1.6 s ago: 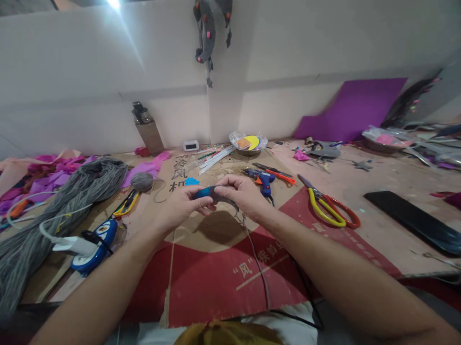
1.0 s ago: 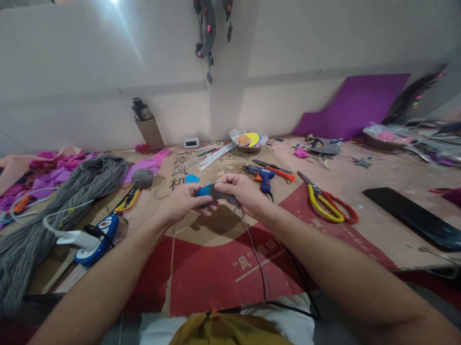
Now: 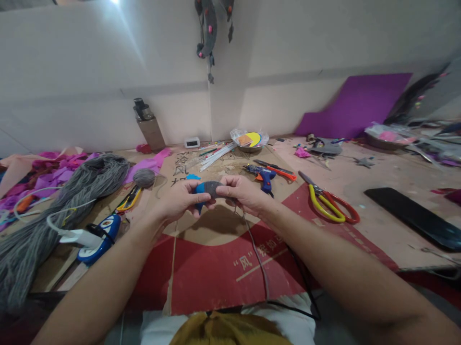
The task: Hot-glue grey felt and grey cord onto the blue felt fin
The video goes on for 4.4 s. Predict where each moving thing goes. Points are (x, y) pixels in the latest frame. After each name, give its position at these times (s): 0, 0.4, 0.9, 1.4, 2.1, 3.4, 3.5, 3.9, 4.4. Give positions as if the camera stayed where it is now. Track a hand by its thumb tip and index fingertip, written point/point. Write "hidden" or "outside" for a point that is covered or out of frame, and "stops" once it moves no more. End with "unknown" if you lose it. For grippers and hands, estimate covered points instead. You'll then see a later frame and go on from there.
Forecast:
blue crescent fin partly covered in grey: (209, 189) (211, 188) (212, 189) (204, 181) (194, 172) (187, 172) stops
blue hot glue gun: (264, 176) (264, 176) (264, 176) (264, 176) hidden (225, 172) stops
grey yarn cord: (249, 229) (250, 229) (251, 229) (247, 223) (235, 222) (234, 219) stops
left hand: (214, 198)/(213, 195) (212, 192)/(208, 197) (213, 193)/(210, 193) (203, 181)/(202, 183) (192, 172)/(192, 172) stops
right hand: (215, 189)/(225, 192) (220, 178)/(222, 183) (220, 178)/(222, 182) (224, 173)/(224, 183) unknown

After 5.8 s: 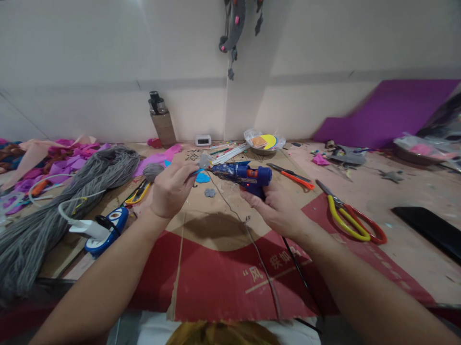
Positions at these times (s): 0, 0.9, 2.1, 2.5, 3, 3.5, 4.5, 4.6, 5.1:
blue crescent fin partly covered in grey: (204, 164) (202, 169) (213, 177) (213, 180) (224, 186) (230, 195) (233, 199) (233, 200) (233, 208)
blue hot glue gun: (247, 175) (252, 172) (276, 186) stops
grey yarn cord: (247, 225) (247, 224) (248, 228) (249, 234) (259, 236) (265, 238) stops
left hand: (195, 173)/(200, 171) (202, 171)/(201, 170) (213, 179)/(211, 178) (214, 181)/(213, 178) (223, 185)/(221, 187) (228, 195)/(223, 200) (228, 197)/(225, 201) (228, 199)/(225, 201) (220, 206)/(229, 206)
right hand: (242, 190)/(235, 176) (243, 187)/(237, 178) (275, 172)/(287, 178) (224, 194)/(229, 188) (238, 187)/(238, 188) (242, 182)/(243, 184) (244, 185)/(247, 187) (243, 186)/(246, 188) (236, 199)/(239, 199)

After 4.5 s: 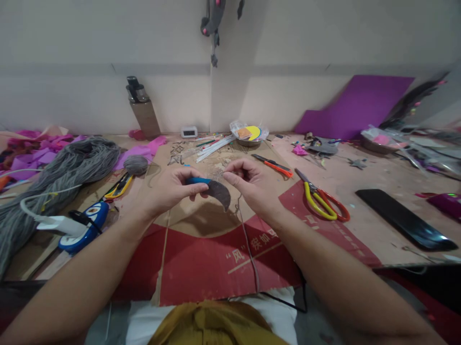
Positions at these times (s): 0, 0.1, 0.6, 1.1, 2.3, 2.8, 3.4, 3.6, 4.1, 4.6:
blue crescent fin partly covered in grey: (214, 188) (214, 189) (213, 196) (213, 203) (204, 169) (213, 183) (213, 182) (210, 180) (208, 175) (208, 173)
grey yarn cord: (243, 222) (243, 222) (241, 224) (242, 226) (237, 230) (238, 235) (241, 234) (241, 235) (247, 246) (246, 244)
left hand: (209, 186)/(207, 190) (209, 188)/(207, 190) (201, 195)/(209, 194) (203, 200)/(207, 200) (200, 171)/(189, 174) (208, 185)/(197, 183) (204, 183)/(193, 181) (202, 180)/(194, 178) (205, 175)/(193, 161) (213, 182)/(208, 178)
right hand: (224, 173)/(227, 175) (223, 174)/(226, 176) (216, 187)/(220, 187) (212, 197)/(216, 195) (212, 186)/(214, 185) (224, 166)/(210, 179) (220, 174)/(223, 181) (221, 176)/(219, 183) (212, 192)/(210, 191) (215, 188)/(208, 177)

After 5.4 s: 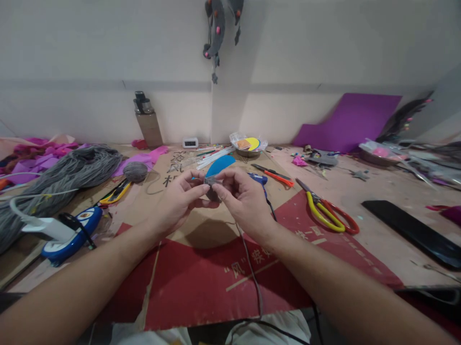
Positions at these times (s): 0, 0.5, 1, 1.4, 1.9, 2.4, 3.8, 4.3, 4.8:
blue crescent fin partly covered in grey: (214, 176) (213, 180) (211, 182) (211, 181) (211, 181) (210, 180) (216, 176) (217, 175) (206, 192)
left hand: (213, 186)/(207, 181) (209, 183)/(205, 183) (208, 182)/(201, 187) (207, 181)/(199, 188) (205, 180)/(197, 187) (203, 180)/(196, 186) (206, 179)/(207, 179) (207, 178)/(211, 182) (198, 172)/(198, 186)
right hand: (216, 186)/(215, 181) (216, 186)/(214, 188) (214, 187)/(212, 188) (218, 184)/(220, 188) (220, 182)/(223, 188) (221, 179)/(225, 187) (225, 171)/(236, 181) (225, 172)/(236, 182) (212, 186)/(221, 193)

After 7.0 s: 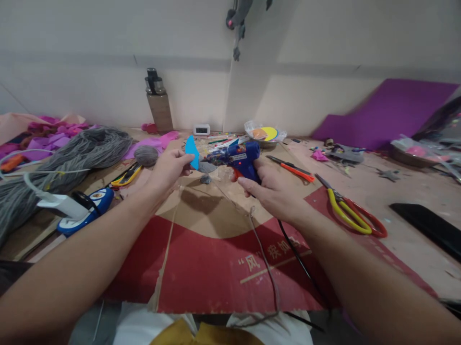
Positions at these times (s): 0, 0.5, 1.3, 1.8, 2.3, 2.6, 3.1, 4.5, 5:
blue crescent fin partly covered in grey: (195, 159) (196, 157) (199, 158) (199, 159) (202, 160) stops
blue hot glue gun: (241, 157) (233, 165) (235, 164) (235, 164) (239, 160) (241, 159) (244, 156) (245, 157) (264, 146)
left hand: (195, 159)/(191, 161) (198, 157)/(192, 162) (199, 158)/(194, 164) (199, 157)/(195, 163) (203, 158)/(197, 163) stops
right hand: (239, 177)/(236, 168) (233, 182)/(226, 162) (235, 181)/(229, 162) (236, 180)/(230, 163) (238, 177)/(234, 159) (239, 176)/(234, 157) (242, 174)/(238, 155) (242, 174)/(238, 159) (256, 161)/(256, 156)

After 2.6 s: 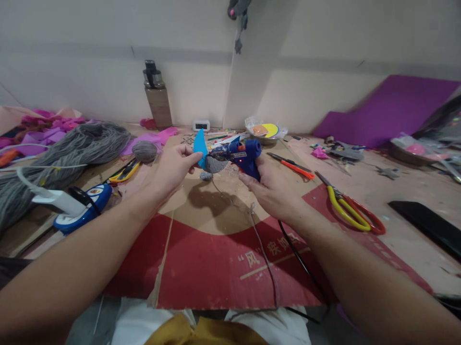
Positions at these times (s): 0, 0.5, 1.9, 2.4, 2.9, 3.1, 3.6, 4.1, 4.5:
blue crescent fin partly covered in grey: (203, 156) (205, 157) (205, 157) (205, 157) (201, 155) (202, 156) (206, 159) (217, 165) (223, 166)
blue hot glue gun: (243, 154) (246, 152) (247, 152) (266, 141) (280, 173) stops
grey yarn cord: (251, 215) (252, 214) (252, 214) (252, 213) (250, 216) (251, 216) (254, 218) (261, 220) (261, 218)
right hand: (240, 172)/(234, 153) (242, 171)/(239, 151) (243, 171)/(239, 155) (257, 158)/(256, 152) (277, 151)/(284, 161) (221, 176)/(233, 168) (223, 157)/(220, 160) (228, 156)/(232, 166) (231, 154)/(237, 165)

